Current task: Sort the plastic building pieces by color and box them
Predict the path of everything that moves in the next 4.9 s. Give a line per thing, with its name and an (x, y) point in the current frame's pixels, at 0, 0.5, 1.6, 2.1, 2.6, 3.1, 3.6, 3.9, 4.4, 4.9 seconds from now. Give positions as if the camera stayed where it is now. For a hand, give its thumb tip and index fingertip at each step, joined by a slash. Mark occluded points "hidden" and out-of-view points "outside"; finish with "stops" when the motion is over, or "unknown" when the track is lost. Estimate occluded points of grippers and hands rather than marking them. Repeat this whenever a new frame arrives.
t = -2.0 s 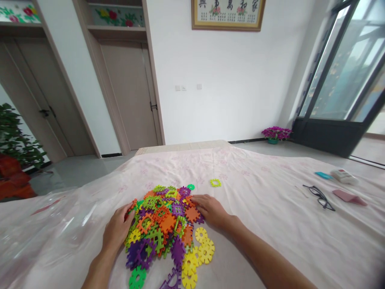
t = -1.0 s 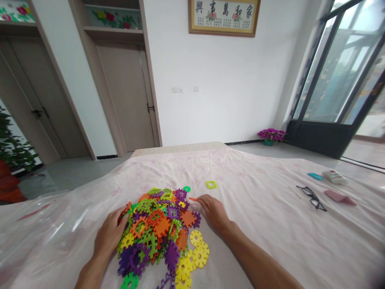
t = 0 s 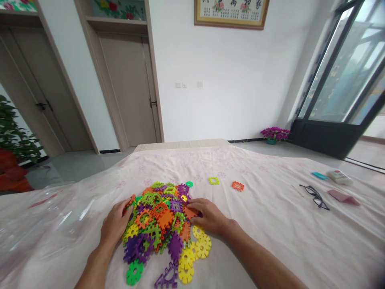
orange solid square piece: (189, 211) (206, 194) (238, 185) (238, 185) hidden hidden hidden hidden hidden hidden
orange solid square piece: (185, 232) (185, 232) (186, 230) (189, 218) (234, 184) (237, 186) (237, 186) (237, 186) (237, 186) hidden
orange solid square piece: (165, 217) (165, 217) (165, 217) (165, 217) (165, 217) (165, 217) (162, 220) (165, 215) (222, 177) (241, 182)
right hand: (189, 223)/(185, 208) (209, 190)/(205, 191) (180, 239)/(183, 222) (191, 218)/(185, 216) (237, 187)/(231, 181) (207, 192)/(202, 188) (162, 228)/(158, 217) (167, 216)/(161, 213) (227, 182)/(221, 175) (231, 188)/(228, 185)

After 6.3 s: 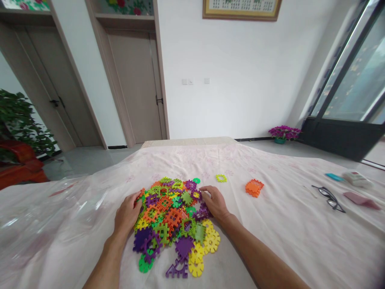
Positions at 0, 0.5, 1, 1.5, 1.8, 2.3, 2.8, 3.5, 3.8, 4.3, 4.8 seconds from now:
pile of colorful plastic pieces: (170, 217) (170, 215) (169, 215) (171, 215) (164, 211) (157, 211) (161, 211) (165, 209) stops
lime green lattice piece: hidden hidden hidden hidden hidden hidden hidden hidden (185, 213) (197, 195) (221, 178)
purple triangle piece: (178, 270) (178, 270) (178, 270) (178, 270) (176, 267) (171, 262) stops
left hand: (139, 199)/(141, 192) (138, 200)/(142, 192) (137, 203)/(144, 193) (147, 195)/(150, 190) (216, 244)/(217, 219) (193, 214)/(201, 209) (138, 236)/(133, 217) unknown
right hand: (204, 192)/(200, 192) (201, 199)/(194, 191) (196, 196)/(192, 191) (207, 185)/(203, 185) (211, 183)/(206, 184) (209, 186)/(205, 186) (207, 190)/(202, 187) (200, 197)/(195, 193) (185, 222)/(180, 205) (197, 197)/(195, 200) (221, 186)/(220, 178)

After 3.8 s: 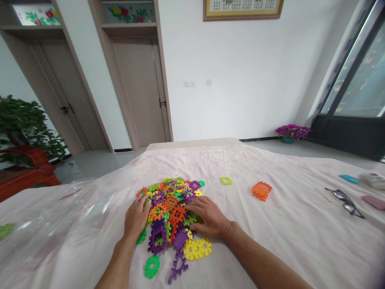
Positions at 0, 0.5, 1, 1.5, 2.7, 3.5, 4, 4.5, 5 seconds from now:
lime green lattice piece: (190, 218) (202, 200) (226, 181) (228, 182) hidden hidden hidden hidden hidden
lime green solid square piece: (205, 237) (205, 237) (205, 237) (197, 219) (228, 181) (228, 181) (228, 181) hidden hidden
lime green cutout piece: hidden hidden hidden hidden hidden (188, 192) (203, 187) (225, 181) (224, 181)
left hand: (149, 201)/(150, 195) (149, 202)/(151, 196) (149, 202)/(151, 195) (149, 202)/(150, 196) (150, 202)/(151, 195) (150, 202)/(151, 196) (150, 202)/(151, 196) (180, 212)/(185, 202) (204, 235)/(216, 226)
right hand: (190, 227)/(185, 209) (202, 201)/(199, 204) (226, 189)/(225, 181) (193, 224)/(192, 209) (213, 191)/(207, 186) (191, 194)/(189, 189) (206, 187)/(206, 187) (226, 186)/(226, 178) (226, 187)/(226, 178)

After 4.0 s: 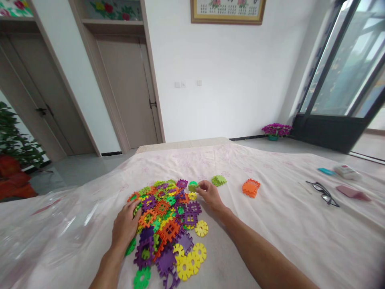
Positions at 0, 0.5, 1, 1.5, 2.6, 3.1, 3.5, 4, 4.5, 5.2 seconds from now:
lime green cutout piece: (194, 188) (217, 180) stops
orange toothed square piece: hidden hidden hidden (187, 195) (253, 185) stops
yellow round gear: (192, 196) (192, 196) (192, 196) (192, 196) (192, 196) (192, 196) (195, 198) (209, 197) stops
purple lattice square piece: hidden hidden hidden hidden (196, 209) (196, 209) (196, 209) (196, 209) (197, 210) (206, 177)
left hand: (139, 208)/(140, 201) (170, 217)/(176, 205) (197, 237)/(208, 227) (164, 198)/(169, 190) (133, 206)/(135, 202) stops
right hand: (197, 188)/(197, 188) (218, 186)/(218, 177) (218, 186)/(217, 177) (190, 197)/(187, 196) (237, 178)/(231, 171) (231, 183)/(225, 177) (198, 200)/(197, 197) (211, 191)/(210, 193) (197, 215)/(196, 204) (209, 186)/(207, 180)

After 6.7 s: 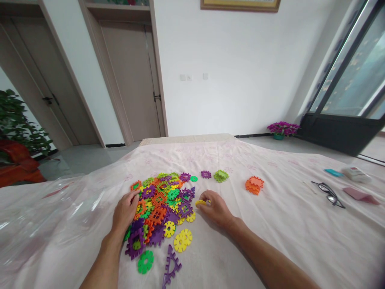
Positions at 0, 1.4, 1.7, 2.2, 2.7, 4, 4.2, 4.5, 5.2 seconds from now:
yellow round gear: (201, 203) (209, 198) (210, 198) (211, 198) (211, 198) hidden hidden hidden hidden
yellow round gear: (185, 237) (185, 237) (185, 237) (187, 234) (187, 234) (209, 204) (214, 196) stops
purple toothed piece: (185, 209) (185, 209) (185, 209) (185, 209) (185, 209) (200, 194) (207, 176) (208, 172) (208, 172)
right hand: (200, 204)/(201, 204) (208, 194)/(204, 193) (196, 208)/(197, 208) (179, 249)/(184, 234) (183, 254)/(181, 233) (198, 195)/(195, 190) (205, 176)/(205, 172) (204, 180)/(201, 174) (216, 177)/(215, 172)

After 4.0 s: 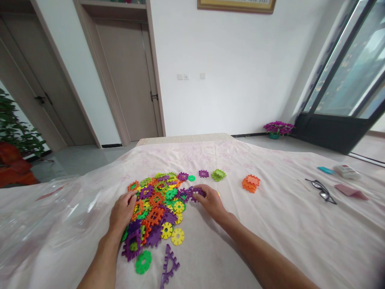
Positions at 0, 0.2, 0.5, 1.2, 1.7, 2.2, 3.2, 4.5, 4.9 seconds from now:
lime green cutout piece: (218, 174) (218, 174) (218, 174) (215, 173) (225, 171) stops
yellow round gear: (206, 202) (211, 195) stops
purple toothed piece: (197, 193) (205, 176) (206, 171) (206, 171) (206, 171) (206, 171) (206, 171) hidden hidden
purple triangle piece: hidden (189, 191) (189, 191) (189, 191) (189, 191) (193, 185) (201, 173) hidden hidden
purple open frame piece: hidden (181, 196) (181, 196) (181, 196) (181, 196) (181, 196) (187, 188) (202, 171) (202, 171)
green round gear: hidden hidden hidden hidden hidden hidden (181, 200) (184, 197) (203, 191)
right hand: (195, 194)/(193, 189) (203, 176)/(203, 172) (201, 180)/(199, 173) (213, 176)/(212, 171) (200, 185)/(197, 179) (196, 186)/(195, 184) (189, 189)/(187, 185) (186, 193)/(187, 194) (203, 185)/(202, 186)

